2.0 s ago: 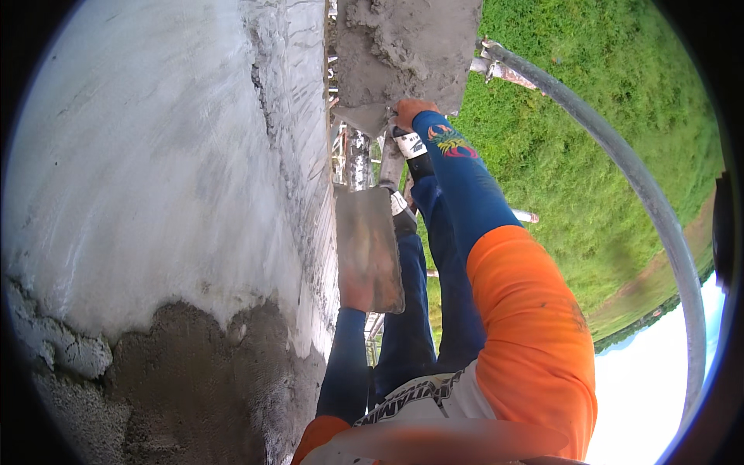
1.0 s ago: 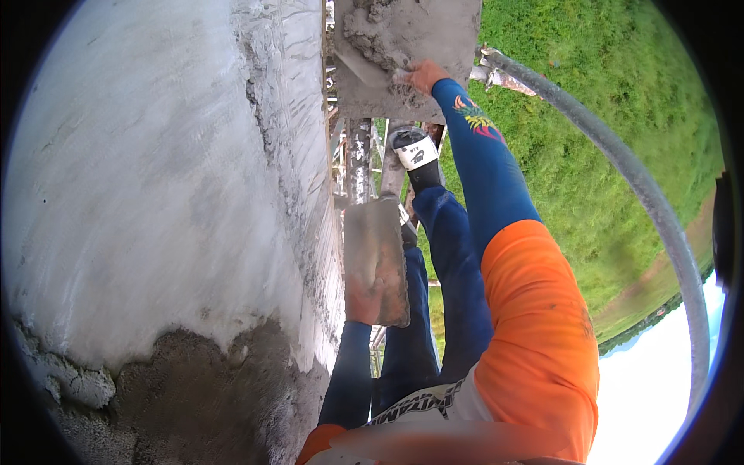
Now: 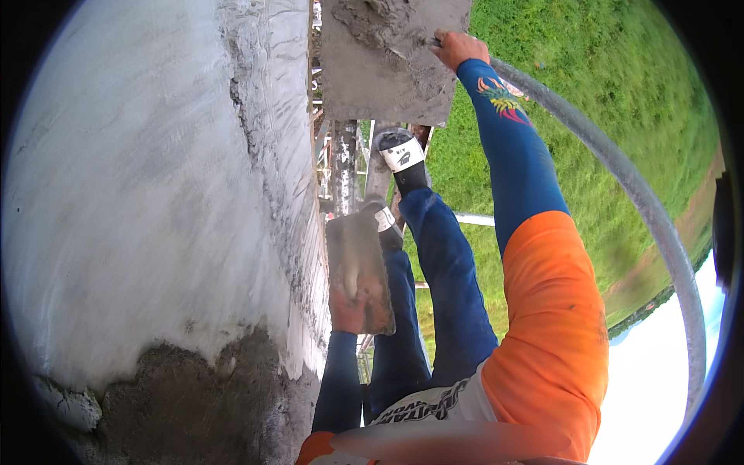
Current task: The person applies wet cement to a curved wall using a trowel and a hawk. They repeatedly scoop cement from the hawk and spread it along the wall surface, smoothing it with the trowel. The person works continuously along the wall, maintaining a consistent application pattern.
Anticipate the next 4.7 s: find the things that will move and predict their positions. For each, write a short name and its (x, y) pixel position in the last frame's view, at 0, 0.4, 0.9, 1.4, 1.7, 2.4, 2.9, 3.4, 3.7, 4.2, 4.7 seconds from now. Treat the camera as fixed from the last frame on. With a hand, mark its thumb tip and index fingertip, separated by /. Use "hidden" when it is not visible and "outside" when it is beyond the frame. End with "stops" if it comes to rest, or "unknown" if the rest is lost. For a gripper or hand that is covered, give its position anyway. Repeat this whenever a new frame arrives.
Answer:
pointed metal trowel: (401, 35) (393, 46) (451, 198) outside outside outside outside outside outside outside hidden
rectangular plastering hawk: (359, 273) (364, 269) (410, 224) (496, 344) (491, 423) outside (413, 462) (403, 464) outside outside outside
left hand: (362, 291)/(344, 267) (356, 287)/(346, 265) (430, 230)/(440, 197) (530, 360)/(558, 300) (473, 461)/(511, 425) outside outside outside outside outside unknown
right hand: (435, 53)/(438, 44) (424, 70)/(437, 66) (498, 313)/(532, 282) outside outside outside outside outside outside outside unknown

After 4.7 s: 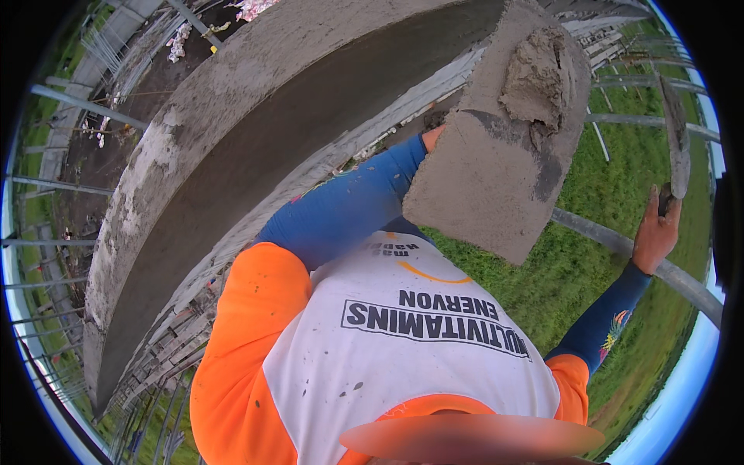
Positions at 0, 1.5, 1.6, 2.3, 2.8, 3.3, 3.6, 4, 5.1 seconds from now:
pointed metal trowel: (677, 145) (358, 118) (361, 114) (343, 133) (348, 115) (357, 76) (355, 149) (330, 135) (298, 98)
rectangular plastering hawk: (502, 139) (71, 312) (71, 306) (79, 308) (89, 300) (90, 309) (93, 312) (96, 308) (82, 303)
left hand: (501, 160)/(505, 131) (60, 252)/(38, 262) (63, 247)/(39, 256) (77, 258)/(46, 276) (88, 265)/(54, 285) (89, 276)/(59, 293) (91, 285)/(63, 300) (92, 285)/(65, 300) (82, 279)/(51, 289)
right hand: (654, 190)/(669, 185) (398, 121)/(393, 100) (405, 112)/(400, 90) (390, 138)/(378, 126) (401, 118)/(396, 89) (436, 96)/(423, 54) (401, 149)/(391, 136) (379, 141)/(373, 122) (334, 139)/(338, 132)

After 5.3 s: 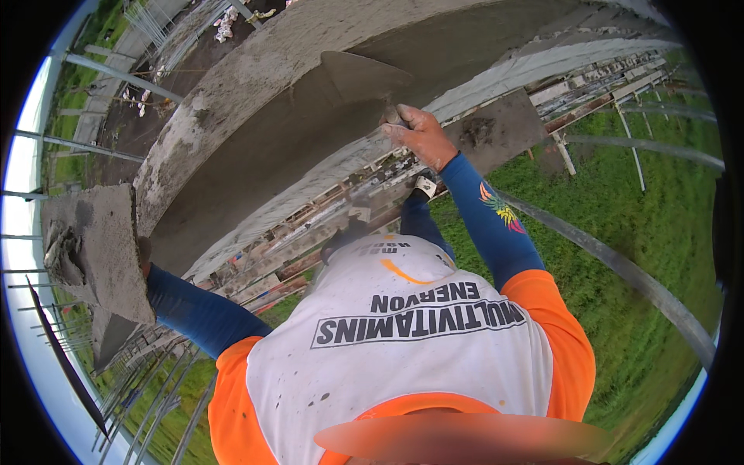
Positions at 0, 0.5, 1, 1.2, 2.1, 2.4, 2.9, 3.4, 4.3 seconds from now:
pointed metal trowel: (365, 79) (333, 95) (287, 145) (329, 113) (362, 67) (388, 89) (378, 69) (379, 75) (495, 76)
rectangular plastering hawk: (98, 252) (95, 237) (97, 237) (99, 239) (98, 232) (97, 232) (99, 229) (100, 235) (111, 239)
left hand: (104, 223)/(75, 230) (109, 200)/(71, 211) (117, 203)/(67, 214) (117, 208)/(66, 215) (88, 222)/(63, 217) (100, 205)/(66, 209) (108, 217)/(71, 219) (114, 208)/(69, 218) (116, 207)/(78, 217)
right hand: (386, 128)/(387, 126) (353, 151)/(347, 149) (324, 167)/(330, 140) (357, 145)/(368, 124) (354, 131)/(344, 130) (377, 140)/(370, 138) (398, 122)/(400, 110) (398, 125)/(387, 123) (470, 117)/(467, 112)

